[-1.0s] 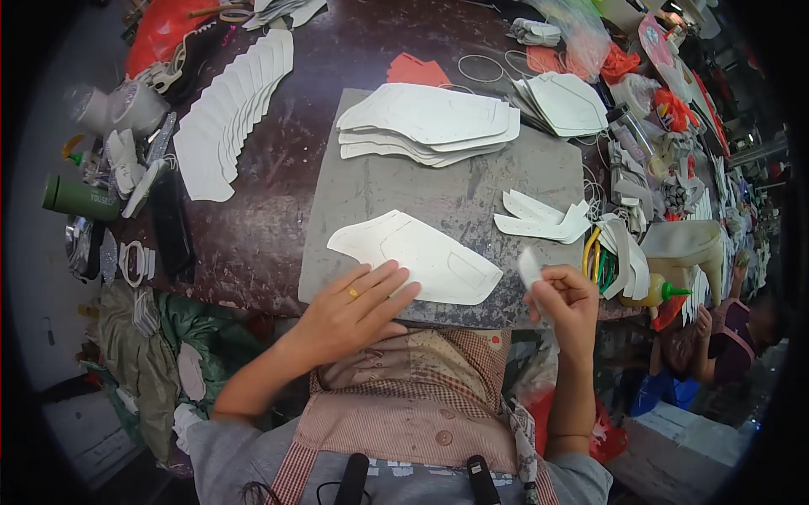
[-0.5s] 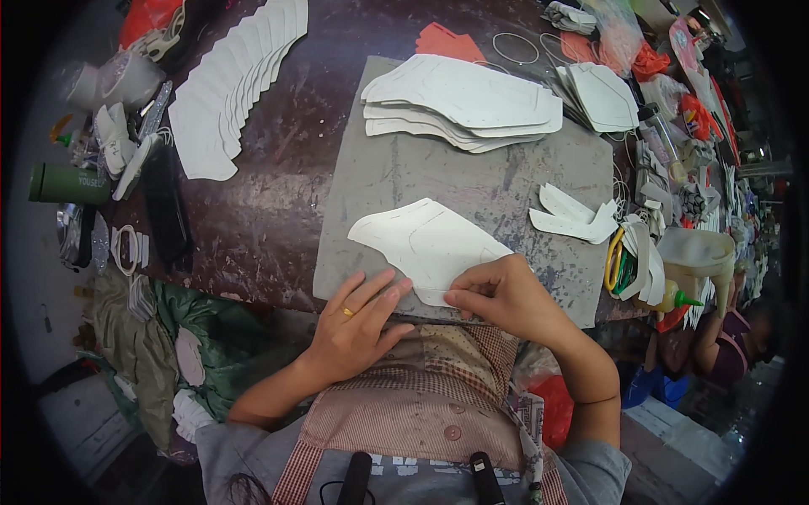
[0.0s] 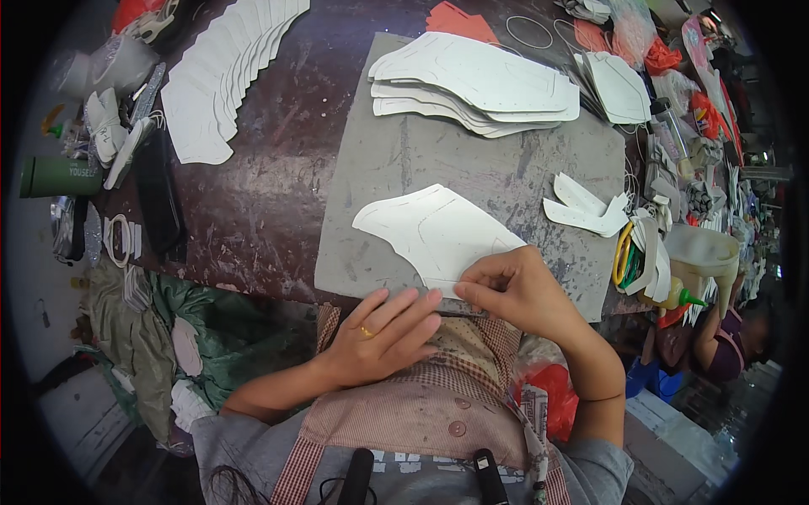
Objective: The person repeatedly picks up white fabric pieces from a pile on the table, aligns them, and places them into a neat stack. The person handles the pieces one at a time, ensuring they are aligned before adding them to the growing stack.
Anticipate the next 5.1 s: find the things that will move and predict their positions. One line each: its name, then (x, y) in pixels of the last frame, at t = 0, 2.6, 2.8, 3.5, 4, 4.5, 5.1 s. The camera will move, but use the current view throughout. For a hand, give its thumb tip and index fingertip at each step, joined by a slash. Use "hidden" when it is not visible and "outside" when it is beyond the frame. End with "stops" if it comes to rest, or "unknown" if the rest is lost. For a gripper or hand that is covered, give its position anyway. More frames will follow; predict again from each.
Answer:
white fabric shoe panel: (440, 236) (475, 73) stops
white fabric shoe panel: (191, 121) (191, 121) (191, 121) (163, 129) (377, 58) (477, 255) (470, 243)
narrow white fabric strip: hidden (560, 215) (566, 232) (580, 283) (582, 277) (538, 299) (475, 294)
left hand: (431, 347)/(432, 315) (513, 101)/(534, 66) (551, 242)/(591, 212) (231, 76)/(204, 66) (333, 185)/(339, 149) (451, 305)/(463, 277) (419, 303)/(431, 269)
right hand: (460, 290)/(466, 292) (566, 233)/(568, 211) (564, 235)/(569, 215) (584, 288)/(582, 277) (590, 270)/(588, 260) (544, 307)/(546, 292) (476, 291)/(477, 288)

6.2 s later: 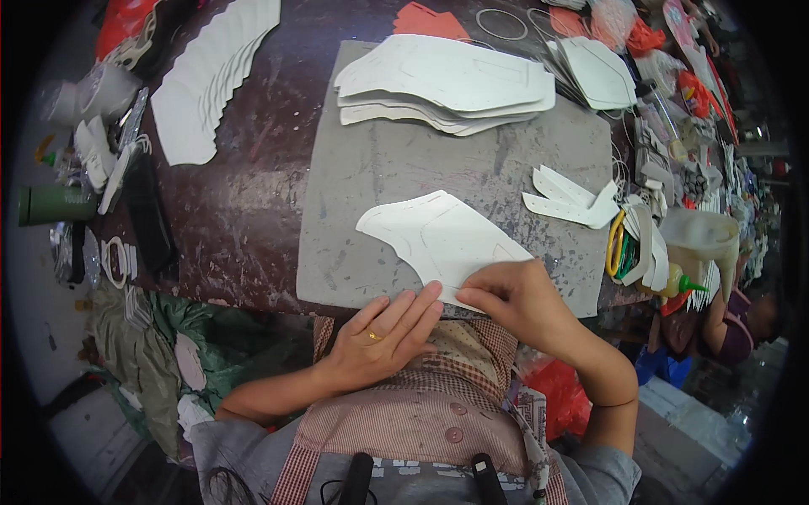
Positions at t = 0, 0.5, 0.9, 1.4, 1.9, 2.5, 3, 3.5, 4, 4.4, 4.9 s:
white fabric shoe panel: (442, 242) (445, 251) (442, 252) (439, 251) (477, 254) (433, 71) stops
white fabric shoe panel: (180, 125) (180, 125) (180, 125) (180, 125) (180, 125) (180, 125) (180, 125) (178, 126) (407, 180) (443, 237) (427, 236)
narrow white fabric strip: (460, 298) (487, 302) (495, 301) hidden hidden hidden hidden hidden hidden hidden hidden
narrow white fabric strip: hidden (557, 209) (557, 209) (557, 209) (547, 207) hidden hidden (547, 255) (577, 274) (497, 291) (447, 285)
left hand: (428, 342)/(433, 303) (423, 335)/(448, 302) (473, 352)/(496, 317) (482, 336)/(508, 301) (464, 245)/(497, 229) (525, 244)/(565, 213) (518, 247)/(556, 206) (208, 112)/(184, 115) (354, 230)/(360, 204) (379, 302)/(396, 275) (403, 320)/(400, 295)
right hand: (463, 299)/(469, 291) (506, 304)/(513, 298) (516, 300)/(526, 274) (533, 274)/(542, 259) (561, 224)/(565, 208) (547, 219)/(552, 204) (667, 257)/(671, 249) (550, 256)/(545, 246) (587, 261)/(576, 256) (506, 292)/(510, 283) (450, 282)/(457, 276)

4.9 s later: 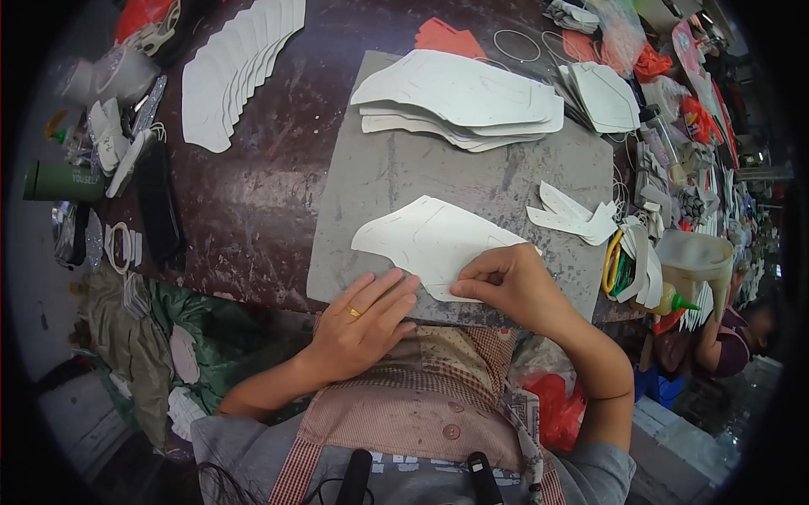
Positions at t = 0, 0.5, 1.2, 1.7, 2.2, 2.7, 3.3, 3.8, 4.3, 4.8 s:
white fabric shoe panel: (437, 245) (440, 242) (444, 247) (435, 248) (439, 252) (464, 266) (457, 88) stops
white fabric shoe panel: (202, 109) (202, 109) (202, 109) (202, 109) (202, 109) (202, 109) (202, 109) (202, 49) (438, 234) (430, 234)
narrow white fabric strip: (453, 293) (453, 291) (494, 291) hidden hidden hidden hidden hidden hidden hidden
narrow white fabric strip: hidden hidden (558, 222) (558, 222) (558, 222) (550, 220) (551, 252) (550, 274) (482, 292) (445, 284)
left hand: (408, 324)/(409, 298) (425, 341)/(433, 315) (433, 339)/(457, 296) (490, 364)/(508, 309) (499, 336)/(516, 289) (460, 246)/(474, 238) (286, 59)/(260, 37) (193, 81)/(194, 72) (389, 302)/(413, 272) (391, 307)/(399, 274)
right hand: (456, 290)/(463, 285) (457, 289)/(465, 286) (517, 288)/(521, 282) (515, 286)/(521, 269) (536, 262)/(542, 248) (566, 229)/(573, 210) (585, 288)/(588, 280) (552, 280)/(551, 272) (493, 298)/(493, 289) (449, 283)/(454, 282)

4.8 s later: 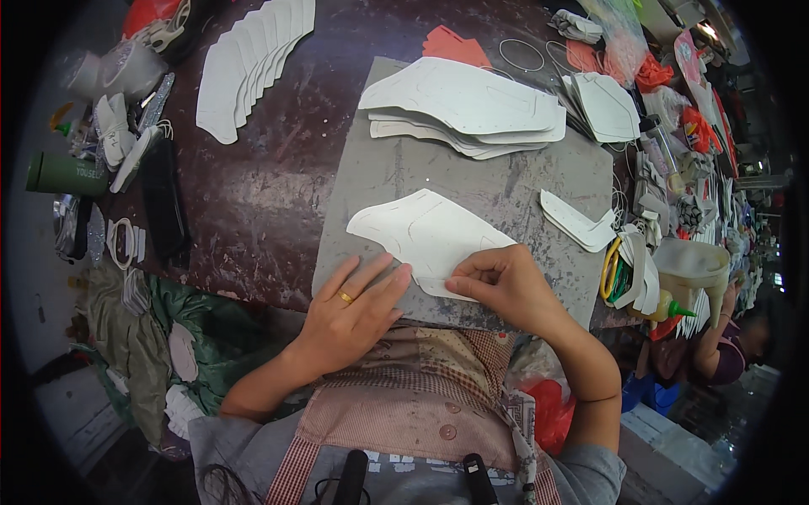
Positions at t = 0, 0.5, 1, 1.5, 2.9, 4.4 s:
white fabric shoe panel: (432, 239) (430, 238) (436, 247) (428, 242) (456, 97) (458, 97)
white fabric shoe panel: (216, 98) (216, 98) (216, 98) (216, 98) (216, 98) (210, 83)
narrow white fabric strip: (446, 288) (447, 288) (482, 295) hidden hidden hidden
narrow white fabric strip: hidden hidden hidden hidden (534, 203) (555, 268)
left hand: (393, 309)/(403, 276) (415, 348)/(424, 320) (424, 353)/(436, 301) (473, 353)/(490, 303) (456, 61)/(463, 44) (204, 93)/(198, 90)
right hand: (450, 286)/(455, 286) (448, 284)/(454, 283) (505, 301)/(510, 290) (498, 295)/(501, 281) (538, 218)/(547, 199) (558, 271)/(556, 264)

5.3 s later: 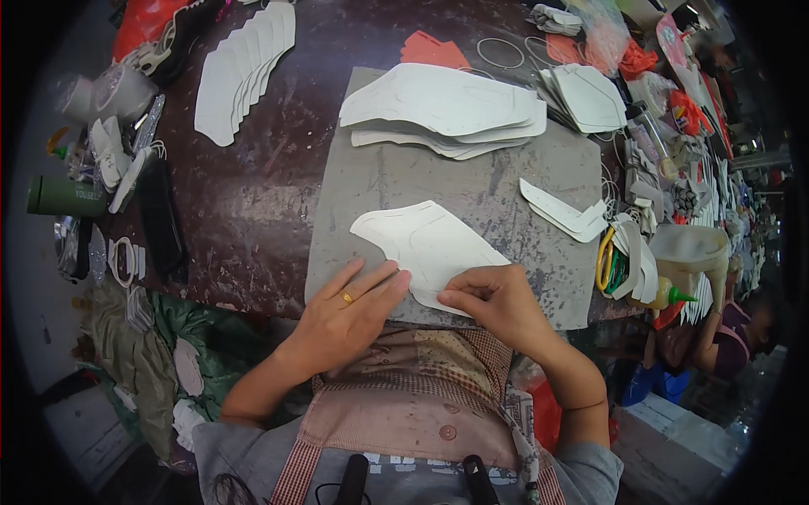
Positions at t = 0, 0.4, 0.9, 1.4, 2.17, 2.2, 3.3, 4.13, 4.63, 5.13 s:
white fabric shoe panel: (430, 249) (434, 254) (436, 251) (433, 260) (436, 263) (435, 263) (445, 99) stops
white fabric shoe panel: (215, 102) (215, 102) (215, 102) (215, 102) (215, 102) (215, 102) (215, 102) (224, 90) (452, 248) (431, 248)
narrow white fabric strip: (442, 302) (443, 302) (455, 305) (474, 313) hidden hidden hidden hidden hidden hidden
narrow white fabric strip: hidden hidden hidden hidden hidden hidden (535, 205) (531, 240) (571, 249) (442, 299)
left hand: (381, 309)/(404, 280) (385, 327)/(396, 308) (428, 363)/(421, 309) (423, 354)/(439, 306) (471, 351)/(492, 318) (471, 350)/(491, 316) (480, 99)/(496, 79) (248, 97)/(225, 97) (384, 272)/(408, 252) (391, 321)/(403, 281)
right hand: (444, 298)/(448, 297) (447, 299)/(455, 300) (456, 308)/(463, 299) (493, 313)/(497, 310) (523, 292)/(529, 277) (523, 292)/(528, 277) (547, 219)/(554, 198) (534, 254)/(536, 242) (573, 254)/(566, 248) (447, 298)/(453, 294)

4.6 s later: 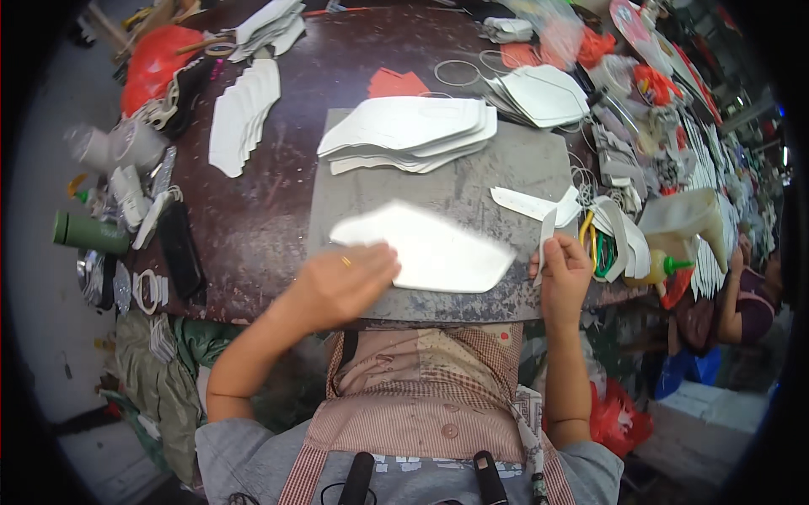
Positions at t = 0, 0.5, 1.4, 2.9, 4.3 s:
white fabric shoe panel: (427, 249) (412, 252) (410, 253) (422, 260) (395, 121)
narrow white fabric strip: (546, 237) (427, 297) (431, 297) hidden hidden
left hand: (368, 273)/(386, 253) (384, 322)/(387, 282) (419, 354)/(411, 308) (479, 335)/(484, 297) (250, 141)/(226, 132)
right hand: (548, 241)/(542, 238) (429, 294)/(437, 293) (434, 295)/(439, 292) (503, 275)/(509, 259) (525, 219)/(529, 214)

